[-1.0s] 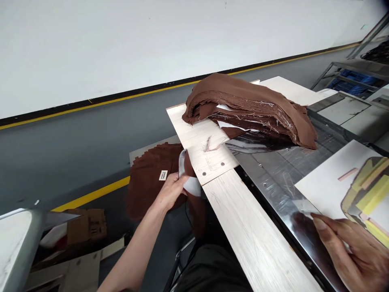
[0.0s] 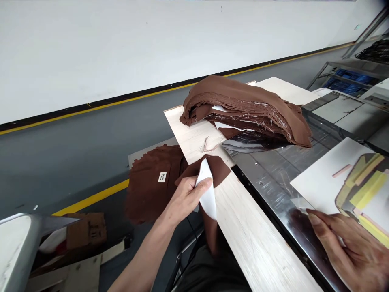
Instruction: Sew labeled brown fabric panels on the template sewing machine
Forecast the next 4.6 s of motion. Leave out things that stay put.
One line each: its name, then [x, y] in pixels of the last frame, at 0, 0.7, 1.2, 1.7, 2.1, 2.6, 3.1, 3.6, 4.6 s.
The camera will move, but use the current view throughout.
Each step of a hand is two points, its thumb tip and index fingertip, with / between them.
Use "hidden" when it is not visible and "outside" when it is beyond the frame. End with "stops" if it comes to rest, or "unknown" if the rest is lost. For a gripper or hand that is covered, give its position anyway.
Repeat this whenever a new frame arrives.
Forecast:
brown fabric panel with white label: [207, 185] [255, 226] [276, 231] [279, 236] [280, 263] [276, 262] [277, 265] [273, 268] [259, 267]
left hand: [212, 181]/[202, 197] [266, 221]/[247, 238] [273, 229]/[276, 237] [286, 254]/[305, 250] [254, 237]/[263, 236] [251, 243]/[258, 236] [250, 243]/[257, 239] [251, 251]/[259, 248] [243, 252]/[241, 234]
right hand: [314, 230]/[308, 220] [283, 269]/[275, 244] outside/[279, 234] outside/[282, 267] [309, 286]/[297, 273] [306, 283]/[293, 272] [304, 283]/[289, 267] [302, 281]/[292, 278] [279, 280]/[267, 284]

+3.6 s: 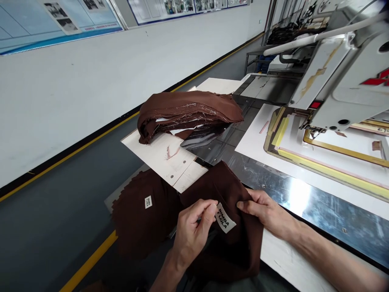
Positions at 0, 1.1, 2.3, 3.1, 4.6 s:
brown fabric panel with white label: [226, 211] [221, 217] hidden [207, 162] [132, 113]
left hand: [213, 209]/[219, 205] [208, 214]/[209, 205] unknown
right hand: [239, 206]/[237, 209] [229, 215]/[226, 223] [202, 233]/[195, 217] [242, 201]/[234, 186] [137, 67]/[149, 83]

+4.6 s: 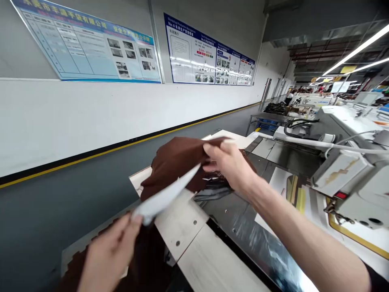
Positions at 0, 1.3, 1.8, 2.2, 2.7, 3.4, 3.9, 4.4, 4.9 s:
brown fabric panel with white label: [176, 170] [202, 145] [199, 152] [197, 154] [198, 155] [206, 156] [229, 152] [248, 150] [242, 155]
left hand: [140, 220]/[142, 211] [180, 146]/[187, 136] [192, 164]/[191, 147] [191, 163]/[188, 147] [193, 158]/[191, 146] [191, 155]/[194, 147] [208, 148]/[212, 146] unknown
right hand: [203, 144]/[206, 154] [247, 158]/[249, 161] [209, 157]/[215, 146] [216, 158]/[221, 149] [239, 164]/[238, 173] [231, 163]/[230, 174] [244, 155]/[241, 166] [267, 143]/[264, 148] [264, 154]/[253, 162]

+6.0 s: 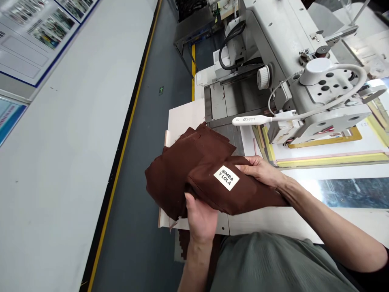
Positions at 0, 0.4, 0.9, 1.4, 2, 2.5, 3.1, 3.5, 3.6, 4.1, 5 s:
brown fabric panel with white label: [226, 185] [227, 190] [223, 189] [222, 190] [222, 192] [219, 191] [219, 195] [216, 194] [216, 194] [209, 193] [209, 187]
left hand: [191, 192]/[202, 175] [200, 197]/[195, 182] [198, 206]/[194, 189] [197, 206]/[193, 190] [194, 202]/[198, 189] [208, 202]/[206, 189] [202, 200]/[204, 189] [201, 201]/[202, 190] [200, 201]/[201, 190] [194, 203]/[190, 191] [194, 197]/[190, 184]
right hand: [237, 168]/[232, 169] [238, 168]/[237, 171] [235, 166]/[237, 171] [235, 167]/[237, 172] [235, 162]/[234, 166] [224, 161]/[229, 167] [222, 161]/[226, 165] [221, 160]/[224, 165] [221, 159]/[223, 165] [224, 160]/[224, 158] [241, 187]/[240, 201]

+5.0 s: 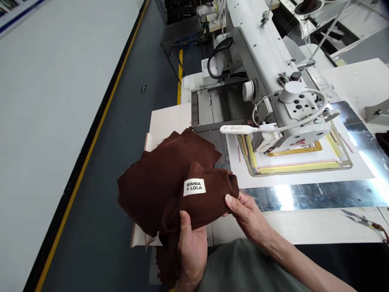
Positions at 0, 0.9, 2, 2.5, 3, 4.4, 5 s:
brown fabric panel with white label: [196, 198] [190, 188] [245, 192] [253, 192] stops
brown fabric panel with white label: hidden hidden [187, 249] [187, 249] [182, 251] [185, 238] [191, 231]
left hand: [179, 210]/[174, 196] [172, 205]/[167, 186] [219, 236]/[222, 234] [182, 257]/[180, 256] [175, 250]/[174, 248] [134, 283]/[142, 283] [141, 287]/[150, 287]
right hand: [229, 197]/[227, 211] [240, 187]/[228, 211] [229, 231]/[229, 218] unknown

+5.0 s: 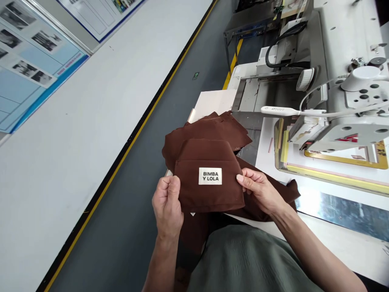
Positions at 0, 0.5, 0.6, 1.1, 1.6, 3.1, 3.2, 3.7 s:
brown fabric panel with white label: [208, 178] [212, 179] [211, 180] [208, 184] [210, 186] [211, 199] [213, 200] [215, 205]
left hand: [176, 179]/[179, 187] [177, 183]/[181, 193] [176, 184]/[180, 193] [170, 188]/[174, 188] [173, 195]/[177, 190] [183, 207]/[185, 222] [186, 209]/[182, 226] [190, 207]/[183, 227]
right hand: [238, 176]/[245, 187] [234, 178]/[241, 188] [233, 179]/[240, 188] [231, 187]/[234, 194] [227, 182]/[230, 190] [218, 208]/[224, 216] [216, 213]/[222, 217] [213, 217]/[218, 220]

